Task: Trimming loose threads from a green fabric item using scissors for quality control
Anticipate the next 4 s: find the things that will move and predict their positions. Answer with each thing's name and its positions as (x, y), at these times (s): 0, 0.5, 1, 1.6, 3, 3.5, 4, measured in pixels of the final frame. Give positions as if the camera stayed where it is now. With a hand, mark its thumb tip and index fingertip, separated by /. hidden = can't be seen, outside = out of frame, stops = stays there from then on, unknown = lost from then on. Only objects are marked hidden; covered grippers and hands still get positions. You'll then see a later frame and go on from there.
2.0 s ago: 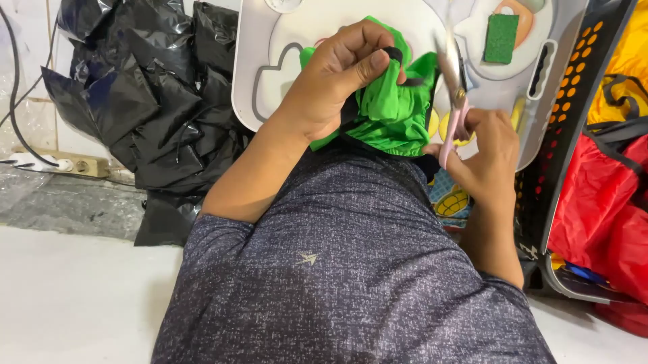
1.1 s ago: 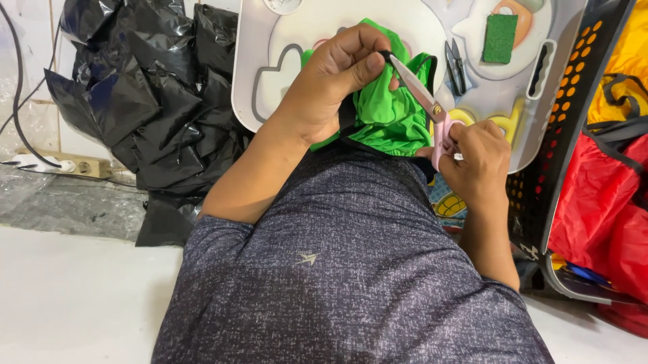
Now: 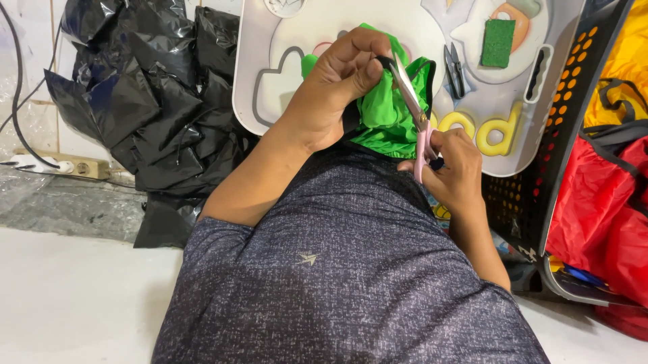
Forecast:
green fabric cover with black trim: (385, 109) (385, 109) (385, 110) (389, 107) (386, 106) (398, 120) (389, 92)
pink-handled scissors: (421, 121) (424, 119) (423, 118) (445, 117) (512, 100) (508, 105) (508, 105)
left hand: (379, 65)/(387, 61) (381, 66)/(388, 60) (381, 65)/(388, 61) (389, 68)/(392, 65) (408, 47)/(423, 44) (429, 83)/(422, 90) (358, 59)/(347, 67)
right hand: (399, 167)/(433, 154) (401, 162)/(434, 151) (400, 164)/(436, 154) (414, 152)/(437, 144) (485, 145)/(507, 154) (459, 106)/(480, 82) (462, 84)/(457, 100)

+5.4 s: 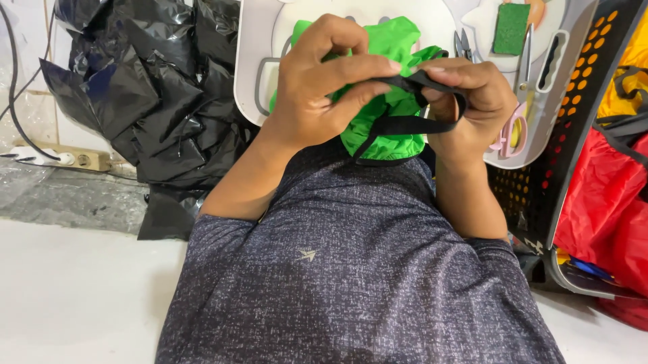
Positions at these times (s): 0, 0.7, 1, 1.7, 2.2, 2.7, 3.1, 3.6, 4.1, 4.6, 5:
green fabric cover with black trim: (385, 101) (383, 102) (376, 106) (379, 106) (388, 106) (388, 106) (389, 105) (380, 87) (386, 109) (388, 112) (392, 113)
left hand: (387, 77)/(395, 65) (391, 73)/(393, 78) (390, 80)/(387, 80) (400, 74)/(395, 78) (404, 73)/(397, 78) (404, 76)/(402, 79) (404, 72)/(398, 77) (363, 63)/(362, 66) (412, 77)/(422, 57) (408, 70)/(408, 61) (407, 69)/(411, 57)
right hand: (428, 85)/(439, 80) (394, 109)/(408, 85) (396, 92)/(410, 74) (403, 84)/(420, 73) (439, 61)/(431, 64) (419, 70)/(413, 72) (408, 71)/(416, 74) (427, 75)/(439, 80) (434, 70)/(451, 74) (430, 65)/(452, 72) (429, 67)/(440, 52)

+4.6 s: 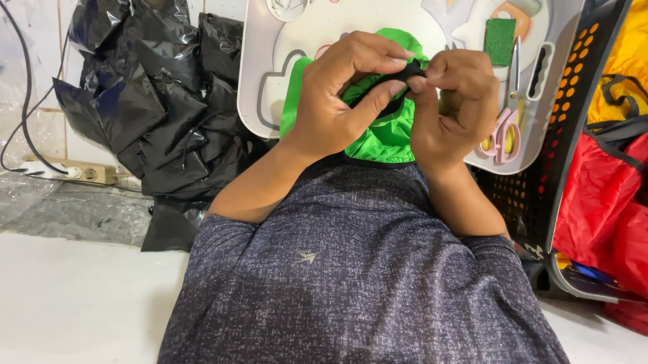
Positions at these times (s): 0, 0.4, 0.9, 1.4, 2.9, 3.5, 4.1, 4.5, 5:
green fabric cover with black trim: (383, 119) (387, 120) (385, 116) (386, 118) (393, 107) (380, 112) (371, 110) stops
pink-handled scissors: (512, 97) (512, 97) (512, 97) (512, 97) (516, 99) (455, 99) (432, 119) stops
left hand: (400, 80)/(399, 71) (399, 79)/(402, 68) (399, 80)/(396, 75) (395, 77)/(394, 73) (405, 54)/(394, 47) (404, 57)/(391, 41) (403, 55)/(395, 44) stops
right hand: (420, 75)/(441, 81) (419, 77)/(429, 63) (418, 79)/(420, 73) (421, 74)/(418, 74) (503, 132)/(506, 133) (423, 173)/(436, 143) (413, 191)/(424, 161) (411, 179)/(426, 156) (410, 172)/(426, 155)

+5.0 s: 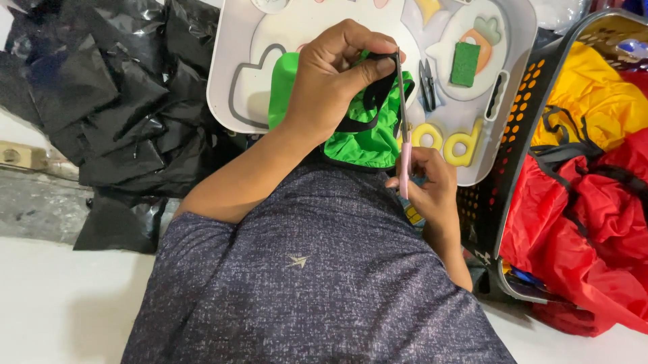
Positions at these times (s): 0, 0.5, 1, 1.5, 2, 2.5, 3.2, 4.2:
green fabric cover with black trim: (360, 113) (361, 113) (365, 114) (360, 116) (362, 115) (359, 115) (362, 114) (384, 80)
pink-handled scissors: (405, 126) (404, 124) (404, 128) (406, 128) (412, 131) (394, 130) (399, 127) (486, 123)
left hand: (393, 64)/(390, 54) (394, 66)/(389, 53) (393, 68)/(390, 55) (394, 70)/(388, 59) (393, 70)/(384, 60) (384, 61)/(373, 51) (382, 61)/(373, 52) (414, 39)/(399, 24)
right hand: (385, 178)/(401, 162) (383, 176)/(398, 166) (383, 184)/(401, 166) (384, 182)/(405, 163) (391, 188)/(405, 168) (372, 181)/(392, 166) (376, 181)/(392, 168) (475, 155)/(480, 165)

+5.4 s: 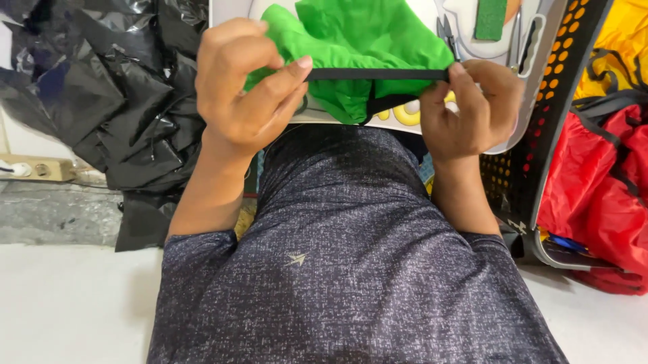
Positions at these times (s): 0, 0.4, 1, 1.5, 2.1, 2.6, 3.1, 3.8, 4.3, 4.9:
green fabric cover with black trim: (359, 56) (355, 75) (344, 74) (356, 85) (356, 70) (352, 73) (334, 74) (362, 86) (345, 51) (351, 68)
left hand: (304, 60)/(302, 62) (296, 62)/(298, 76) (277, 42)/(284, 42) (327, 67)/(333, 77) (239, 35)/(238, 50) (278, 26)/(276, 31) (257, 17)/(261, 39) (344, 57)/(345, 66) outside/(225, 7) (275, 28)/(266, 58)
right hand: (459, 73)/(455, 66) (456, 66)/(453, 59) (422, 57)/(424, 73) (391, 67)/(396, 61) (474, 65)/(473, 73) (461, 62)/(461, 60) (435, 51)/(433, 54) (410, 57)/(404, 49) (469, 55)/(466, 50) (485, 46)/(477, 55)

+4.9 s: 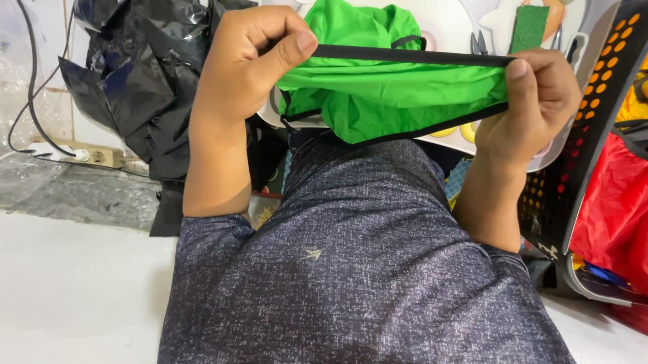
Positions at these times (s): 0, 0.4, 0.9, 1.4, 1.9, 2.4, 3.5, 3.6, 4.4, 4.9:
green fabric cover with black trim: (383, 76) (378, 76) (388, 80) (382, 70) (374, 75) (366, 74) (382, 90) (385, 92) (380, 98) (376, 105)
left hand: (315, 36)/(305, 63) (333, 56)/(333, 61) (380, 71)/(380, 69) (283, 40)/(296, 54) (307, 24)/(299, 27) (341, 59)/(334, 70) (380, 95)/(373, 72) (373, 90)/(369, 73) (368, 90)/(346, 93) (383, 81)/(374, 78)
right hand: (518, 61)/(510, 69) (486, 68)/(481, 59) (443, 76)/(437, 79) (542, 83)/(530, 109) (508, 77)/(516, 71) (463, 69)/(475, 55) (411, 74)/(416, 74) (414, 73)/(419, 74) (430, 83)/(434, 82) (410, 80)/(406, 75)

